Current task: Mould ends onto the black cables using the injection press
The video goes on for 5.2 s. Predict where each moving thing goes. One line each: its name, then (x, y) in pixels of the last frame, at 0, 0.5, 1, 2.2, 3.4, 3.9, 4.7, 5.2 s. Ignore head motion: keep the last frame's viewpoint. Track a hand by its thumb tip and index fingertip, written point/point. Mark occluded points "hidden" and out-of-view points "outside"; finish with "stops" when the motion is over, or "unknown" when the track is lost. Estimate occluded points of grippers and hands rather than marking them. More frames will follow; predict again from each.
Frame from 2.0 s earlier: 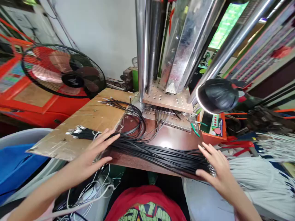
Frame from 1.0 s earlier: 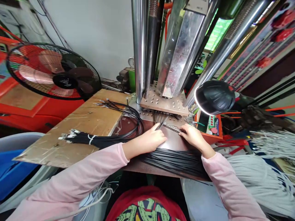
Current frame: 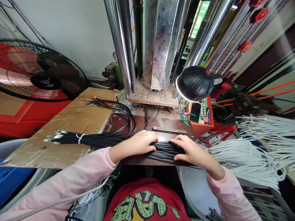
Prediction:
small bunch of black cables: hidden (161, 142) (164, 135) (162, 125) (162, 128) (162, 131) stops
left hand: (155, 148)/(156, 144) (155, 143)/(155, 144) (156, 138)/(155, 142) (173, 128)/(169, 125) (167, 125)/(164, 127) (173, 127)/(166, 131) (167, 128)/(167, 131) (168, 127)/(167, 126)
right hand: (175, 157)/(170, 141) (168, 149)/(163, 139) (177, 139)/(178, 140) (170, 125)/(171, 125) (175, 127)/(171, 122) (174, 127)/(171, 124) (174, 129)/(170, 126) (181, 125)/(175, 125)

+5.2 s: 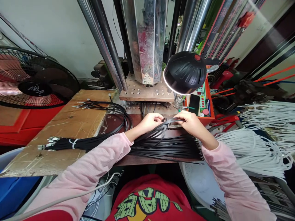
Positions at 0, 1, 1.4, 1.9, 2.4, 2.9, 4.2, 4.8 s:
looped bunch of black cables with moulded ends: (114, 108) (114, 108) (114, 108) (114, 108) (114, 108) (114, 108) (112, 109) (101, 109)
small bunch of black cables: (159, 128) (160, 135) (160, 133) (162, 139) (165, 141) (166, 140) (153, 136) (153, 136)
left hand: (164, 124)/(164, 123) (160, 125)/(162, 125) (161, 123)/(163, 125) (158, 121)/(159, 122) (158, 126)/(162, 126) (159, 127)/(163, 128) (108, 113)/(116, 102) (94, 107)/(100, 108)
right hand: (178, 120)/(172, 121) (178, 126)/(170, 125) (175, 126)/(169, 123) (182, 125)/(186, 126) (184, 126)/(176, 126) (180, 126)/(176, 124) unknown

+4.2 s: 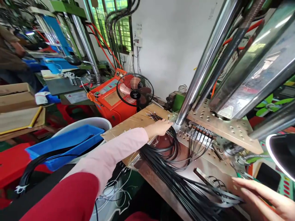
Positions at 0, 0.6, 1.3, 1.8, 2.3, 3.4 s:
looped bunch of black cables with moulded ends: (171, 131) (165, 127) (167, 120) (155, 117) hidden (152, 122)
left hand: (165, 132)/(174, 126) (159, 122)/(161, 124) (160, 113)/(165, 114) (146, 112)/(149, 111) unknown

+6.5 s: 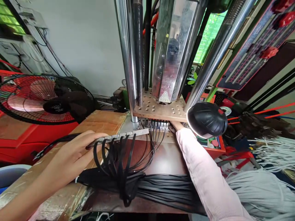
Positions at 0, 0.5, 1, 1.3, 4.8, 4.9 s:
slotted metal jig bar: (121, 136) (112, 136) (135, 127) (155, 128) hidden (159, 127)
slotted metal jig bar: hidden hidden (194, 154) (191, 157) (186, 153) (186, 153)
small bunch of black cables: (119, 163) (107, 165) (130, 150) (151, 150) hidden (154, 146)
small bunch of black cables: hidden hidden (186, 172) (181, 175) (178, 169) (178, 169)
left hand: (102, 146)/(107, 138) (92, 145)/(98, 138) (119, 130)/(123, 126) (144, 131)/(146, 129) unknown

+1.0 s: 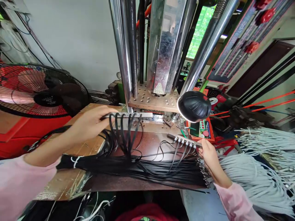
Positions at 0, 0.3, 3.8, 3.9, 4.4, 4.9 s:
slotted metal jig bar: (130, 115) (149, 119) hidden (154, 119) stops
slotted metal jig bar: (185, 141) (183, 145) (179, 142) stops
small bunch of black cables: (125, 136) (145, 138) hidden (149, 137) (148, 136) (150, 134)
small bunch of black cables: (177, 157) (174, 160) (170, 155) stops
left hand: (114, 118)/(119, 115) (139, 121)/(141, 120) unknown
right hand: (203, 138)/(197, 144) (197, 146)/(194, 149) unknown

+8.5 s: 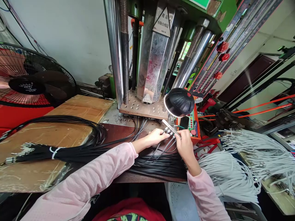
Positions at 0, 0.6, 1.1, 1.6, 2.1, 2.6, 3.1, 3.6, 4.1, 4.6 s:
slotted metal jig bar: (171, 128) (171, 131) (175, 130) (173, 129) (170, 131) (180, 134) (165, 137) (162, 138) stops
small bunch of black cables: (162, 145) (164, 150) (167, 141) (165, 137) (163, 140) (145, 129) (145, 127) stops
small bunch of black cables: hidden hidden hidden hidden hidden hidden hidden (158, 157) (157, 154) (160, 141)
left hand: (171, 135)/(164, 141) (168, 139)/(165, 148) (170, 138)/(168, 145) (167, 138)/(168, 143) (163, 144)/(163, 144) (159, 134)/(161, 132) (153, 134)/(151, 135) (150, 156)/(152, 155) (151, 155)/(154, 153) (155, 140)/(154, 145)
right hand: (177, 134)/(176, 135) (177, 137)/(177, 138) (180, 136)/(179, 137) (175, 135)/(177, 136) (170, 134)/(173, 134) (183, 140)/(184, 140) (171, 141)/(169, 140) (164, 152)/(161, 149) (159, 156)/(159, 155) (174, 139)/(172, 140)

